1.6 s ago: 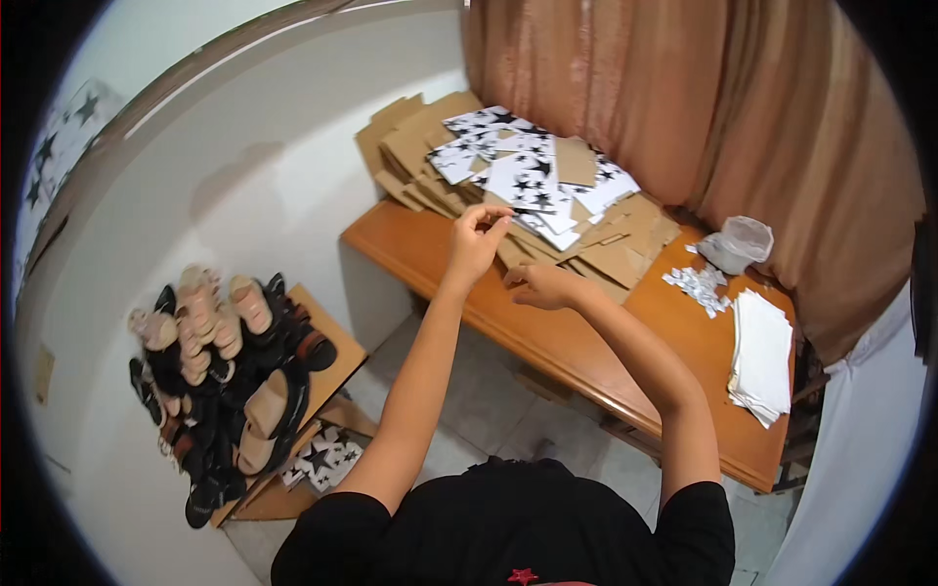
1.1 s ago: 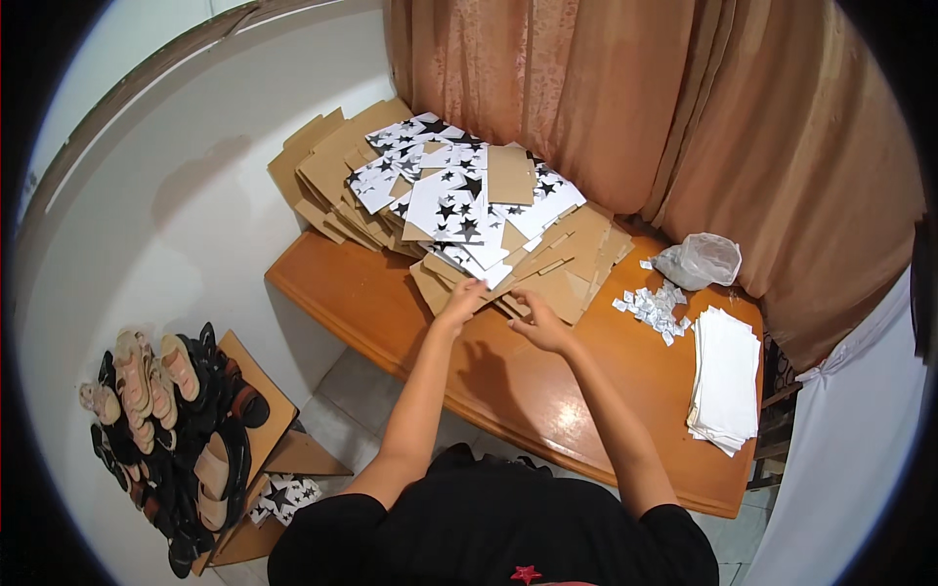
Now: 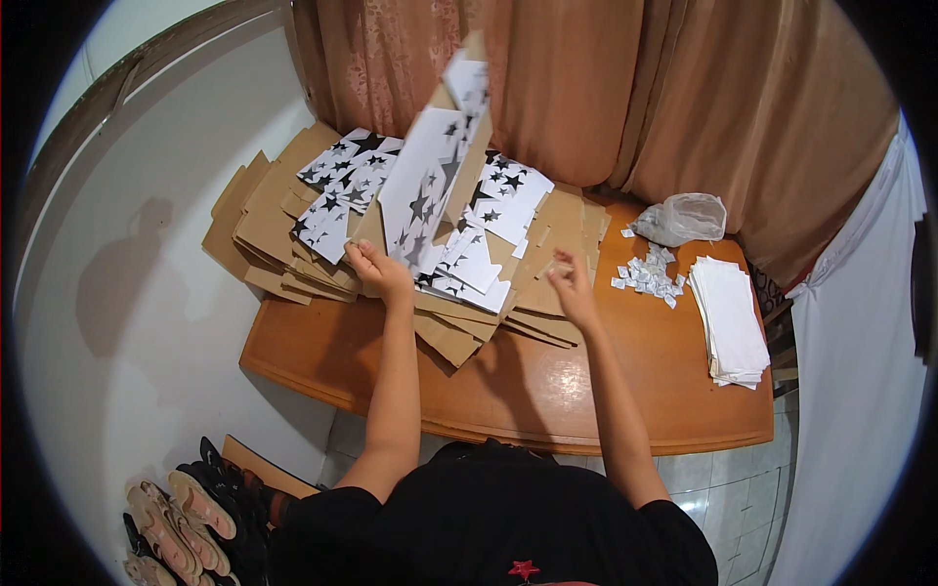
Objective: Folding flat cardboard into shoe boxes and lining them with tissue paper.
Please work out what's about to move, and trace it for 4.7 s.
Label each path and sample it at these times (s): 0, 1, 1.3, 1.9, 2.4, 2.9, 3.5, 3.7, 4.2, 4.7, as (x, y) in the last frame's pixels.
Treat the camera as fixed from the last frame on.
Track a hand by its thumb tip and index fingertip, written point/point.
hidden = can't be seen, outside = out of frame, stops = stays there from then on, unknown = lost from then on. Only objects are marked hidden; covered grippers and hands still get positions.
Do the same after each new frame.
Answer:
star-patterned cardboard shoe box: (429, 183) (643, 300) (667, 333) (646, 366) (649, 368) (649, 375) (650, 372) (648, 370) stops
left hand: (360, 242)/(370, 249) (597, 301)/(591, 276) (569, 329)/(573, 316) (558, 372)/(541, 361) (599, 377)/(597, 358) (616, 425)/(583, 353) (618, 418)/(580, 351) (628, 415)/(615, 351) unknown
right hand: (544, 275)/(551, 253) (650, 391)/(658, 375) (723, 374)/(726, 363) (707, 370)/(706, 351) (706, 375)/(709, 365) (691, 369)/(705, 357) (686, 385)/(695, 363) (681, 392)/(690, 366) (727, 381)/(716, 382) (661, 380)/(689, 350)

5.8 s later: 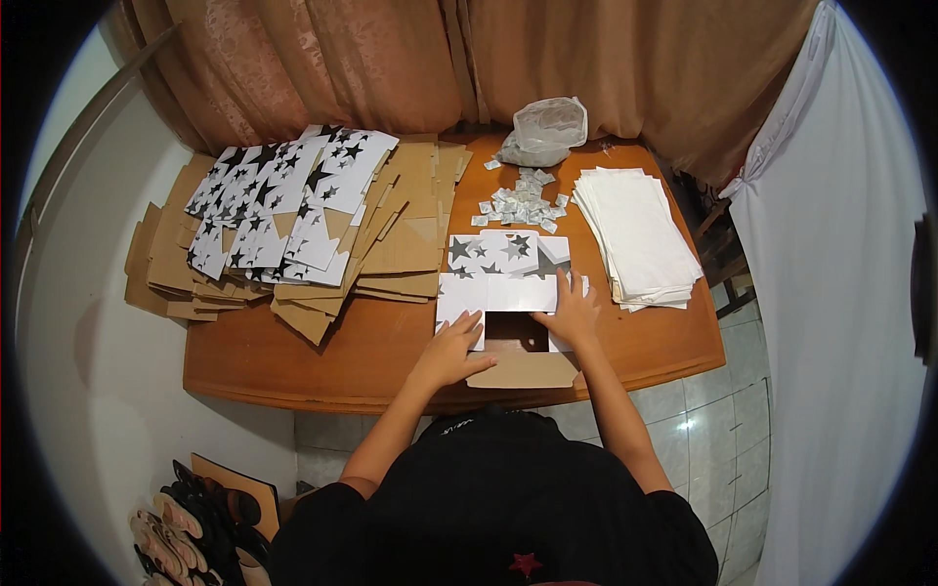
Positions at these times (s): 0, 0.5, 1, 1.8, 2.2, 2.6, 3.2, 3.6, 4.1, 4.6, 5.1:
star-patterned cardboard shoe box: (511, 308) (510, 309) (513, 304) (508, 302) (521, 291) (509, 232) (522, 280) (515, 278) (522, 278) (510, 282) (510, 282)
left hand: (493, 363)/(479, 328) (484, 386)/(480, 345) (484, 326)/(467, 292) (465, 317)/(433, 295) (471, 324)/(448, 296) (518, 301)/(454, 252) (553, 343)/(555, 311) (478, 298)/(463, 260) (494, 282)/(478, 252) (620, 281)/(616, 264) (620, 259)/(603, 271)
right hand: (536, 316)/(562, 272) (537, 317)/(564, 273) (565, 285)/(573, 266) (550, 311)/(571, 270) (581, 296)/(613, 278) (569, 295)/(576, 276) (598, 286)/(587, 282) (573, 267)/(590, 245) (585, 267)/(594, 248) (628, 297)/(630, 293) (629, 297)/(644, 296)

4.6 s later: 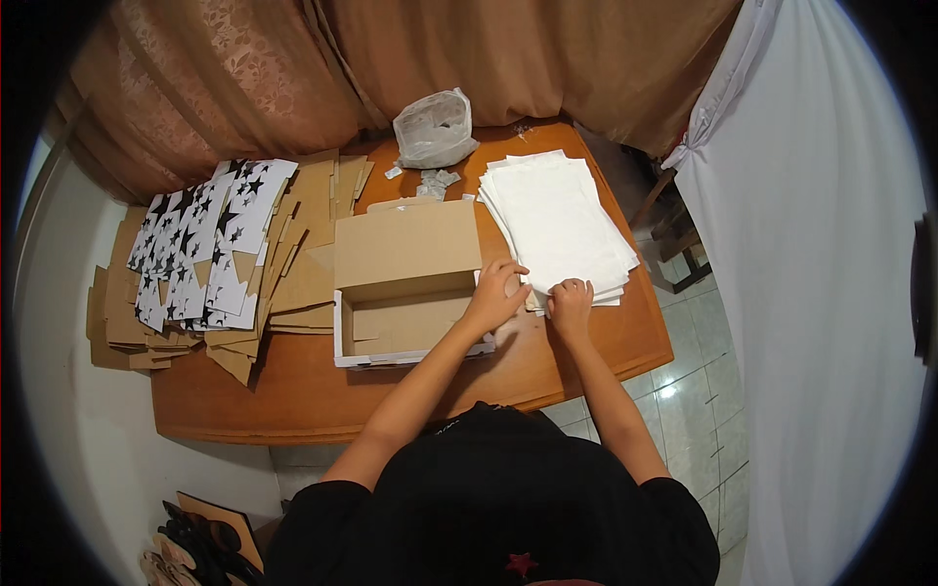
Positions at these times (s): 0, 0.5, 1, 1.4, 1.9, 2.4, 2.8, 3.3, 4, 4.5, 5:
white tissue paper sheet: (557, 227) (554, 230) (526, 249) (428, 285) (421, 300) (417, 285) (415, 283) (410, 283) (410, 290) stops
left hand: (528, 290)/(523, 270) (537, 259)/(523, 271) (499, 254)/(504, 245) (384, 285)/(385, 274) (423, 328)/(425, 309) (449, 333)/(445, 309) (442, 342)/(444, 335) (450, 327)/(452, 321) unknown
right hand: (552, 298)/(554, 293) (548, 301)/(565, 299) (508, 341)/(525, 339) (435, 308)/(442, 293) (437, 280)/(429, 256) (434, 276)/(425, 249) (432, 279)/(424, 250) (434, 281)/(425, 254) (451, 226)/(462, 216) (452, 223)/(445, 216) (435, 230)/(433, 219)

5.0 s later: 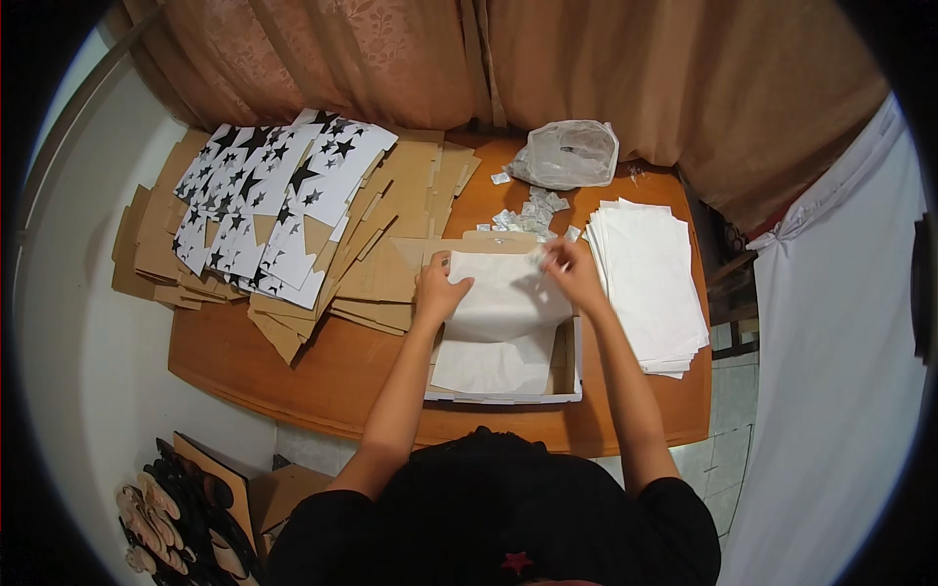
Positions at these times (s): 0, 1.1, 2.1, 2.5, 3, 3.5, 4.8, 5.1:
star-patterned cardboard shoe box: (506, 331) (496, 346) (496, 346) (496, 346) (498, 339) (495, 349) (498, 376) (499, 379)
white tissue paper sheet: (500, 322) (500, 313) (503, 356) (502, 360) (499, 355) (499, 355) hidden hidden
small silica gel packet: (547, 255) (494, 349) hidden hidden hidden hidden hidden hidden
left hand: (467, 282)/(444, 253) (449, 297)/(443, 288) (488, 363)/(495, 347) (496, 356)/(505, 332) (473, 346)/(470, 318) (438, 356)/(419, 325) (478, 414)/(486, 393) (477, 406)/(483, 389)
right hand: (546, 263)/(546, 250) (558, 304)/(563, 294) (569, 330)/(563, 324) (549, 338)/(552, 327) (565, 290)/(585, 275) (609, 288)/(587, 278) (526, 386)/(536, 360) (528, 384)/(535, 361)

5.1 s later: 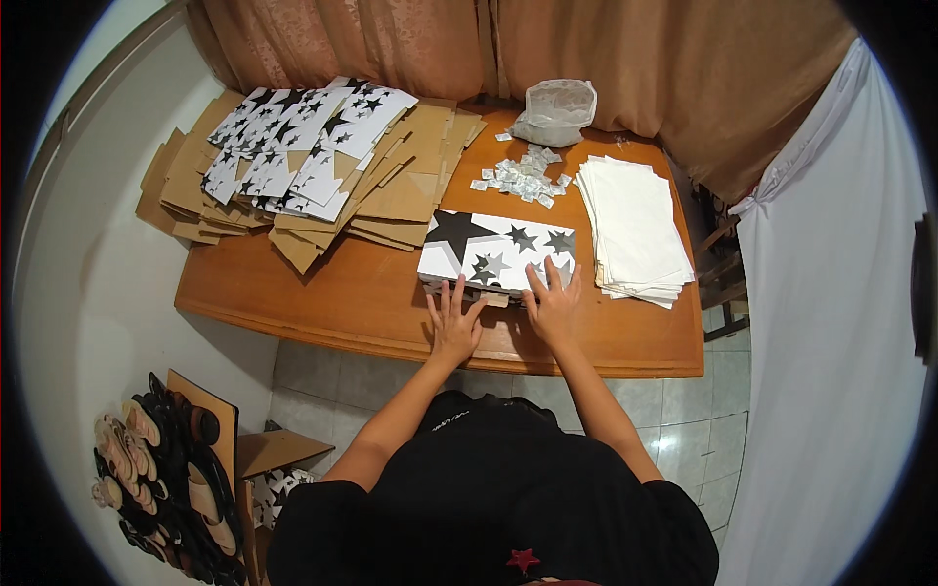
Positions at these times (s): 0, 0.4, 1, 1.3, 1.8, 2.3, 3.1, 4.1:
star-patterned cardboard shoe box: (498, 256) (499, 257) (498, 257) (497, 257) (498, 255) (499, 255) (435, 320) hidden
left hand: (476, 319)/(483, 298) (479, 311)/(483, 296) (482, 295)/(482, 289) (484, 294)/(484, 283) (485, 291)/(484, 282) (487, 290)/(486, 280) (456, 373)/(423, 353) unknown
right hand: (525, 292)/(531, 267) (518, 299)/(525, 273) (502, 295)/(501, 288) (500, 297)/(499, 289) (500, 294)/(499, 287) (515, 265)/(531, 235) (499, 340)/(490, 309) unknown

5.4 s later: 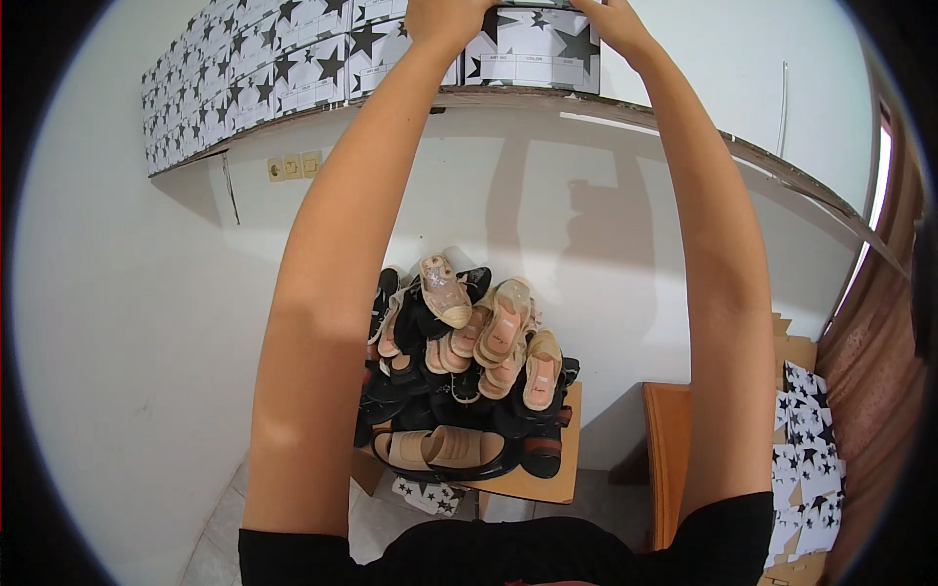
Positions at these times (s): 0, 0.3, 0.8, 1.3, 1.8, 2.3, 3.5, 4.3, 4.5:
left hand: outside outside (577, 93)/(566, 74) (697, 466)/(697, 443) (761, 557)/(755, 546) (761, 534)/(771, 511) (830, 458)/(832, 470) outside outside
right hand: outside outside (603, 108)/(606, 69) (722, 516)/(732, 503) outside (755, 573)/(765, 566) unknown

